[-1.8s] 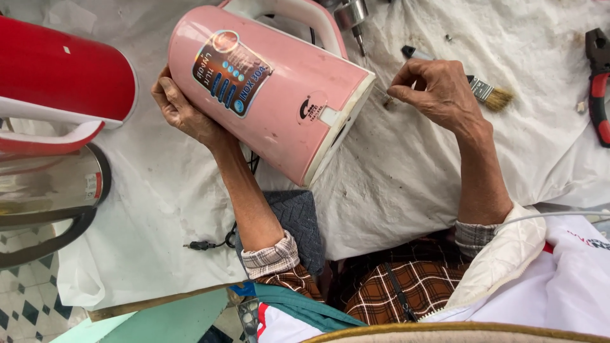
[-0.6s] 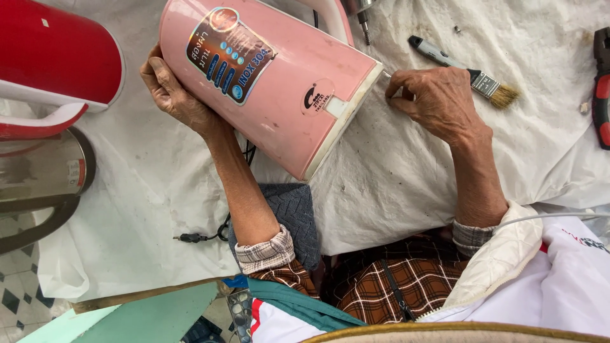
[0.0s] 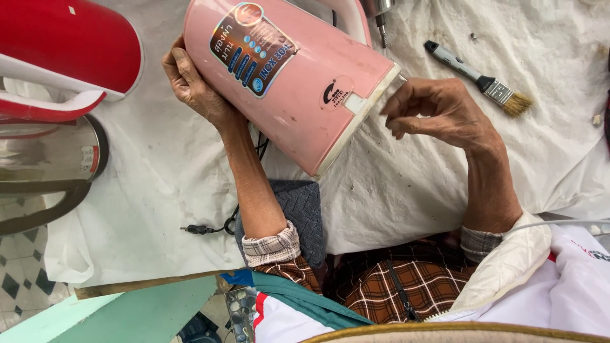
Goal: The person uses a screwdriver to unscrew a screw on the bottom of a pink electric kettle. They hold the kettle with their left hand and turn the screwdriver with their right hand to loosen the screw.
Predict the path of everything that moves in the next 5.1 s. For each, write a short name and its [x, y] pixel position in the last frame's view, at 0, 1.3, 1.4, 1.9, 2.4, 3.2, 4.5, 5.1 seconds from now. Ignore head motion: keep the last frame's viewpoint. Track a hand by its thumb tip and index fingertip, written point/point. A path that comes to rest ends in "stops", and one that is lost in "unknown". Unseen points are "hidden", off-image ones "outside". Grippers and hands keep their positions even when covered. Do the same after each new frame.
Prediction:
right hand: [396, 131]/[392, 116] [361, 142]/[368, 132] [361, 142]/[367, 132] [367, 143]/[360, 135] [360, 149]/[363, 137] [373, 151]/[370, 147] [353, 139]/[365, 129] [348, 141]/[361, 133]

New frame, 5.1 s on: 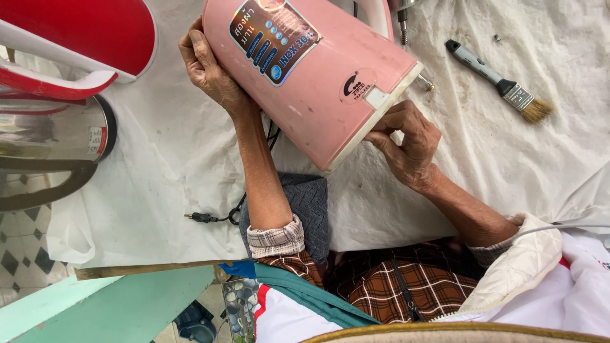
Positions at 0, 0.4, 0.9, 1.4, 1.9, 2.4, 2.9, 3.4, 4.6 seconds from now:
pink electric kettle: [310, 70] [311, 71] [311, 73] [312, 71] [313, 69] [315, 66] [314, 61] [312, 61] [309, 49]
left hand: [198, 40]/[203, 25] [200, 41]/[204, 27] [198, 42]/[204, 29] [199, 42]/[201, 28] [198, 39]/[204, 28] [199, 37]/[204, 27] [199, 35]/[204, 24] [199, 32]/[205, 22] [196, 24]/[206, 22]
right hand: [362, 137]/[376, 130] [360, 143]/[371, 132] [363, 139]/[377, 131] [367, 137]/[377, 131] [368, 136]/[378, 131] [371, 138]/[381, 131] [380, 131]/[387, 123] [384, 124]/[391, 114] [482, 52]/[493, 35]

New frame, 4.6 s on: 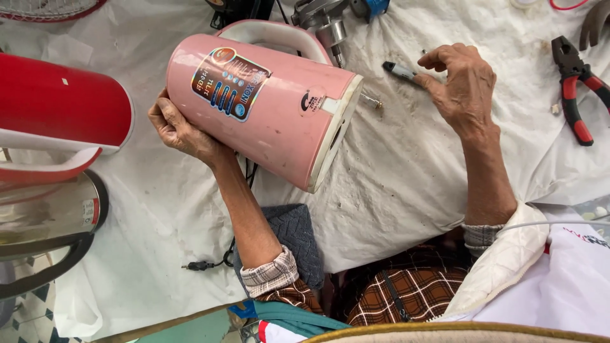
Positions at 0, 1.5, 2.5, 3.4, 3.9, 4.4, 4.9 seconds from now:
clear-handled screwdriver: [370, 100] [398, 167] [387, 167] [400, 169] [404, 166] [385, 166] [383, 164]
left hand: [162, 105]/[171, 102] [165, 107]/[170, 98] [165, 105]/[170, 96] [160, 96]/[167, 92] [167, 102]/[176, 97] [153, 96]/[161, 91] [153, 91]/[161, 83]
right hand: [416, 78]/[421, 64] [397, 176]/[405, 159] [394, 173]/[396, 162] [390, 163]/[388, 158] [386, 172]/[388, 162] [373, 169]/[374, 160] [376, 165]/[379, 156]

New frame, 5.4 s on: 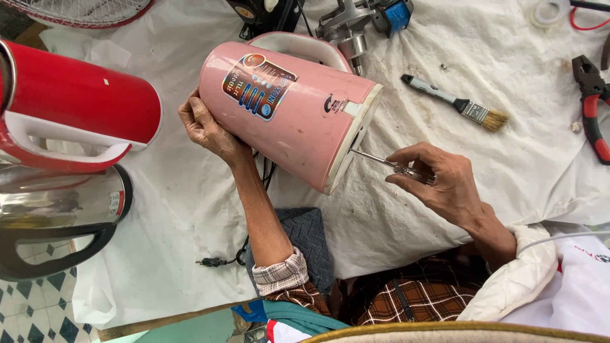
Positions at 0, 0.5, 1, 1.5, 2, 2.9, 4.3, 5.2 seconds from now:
clear-handled screwdriver: [398, 168] [392, 162] [392, 164] [395, 163] [396, 164] [388, 168] [395, 166] [384, 167]

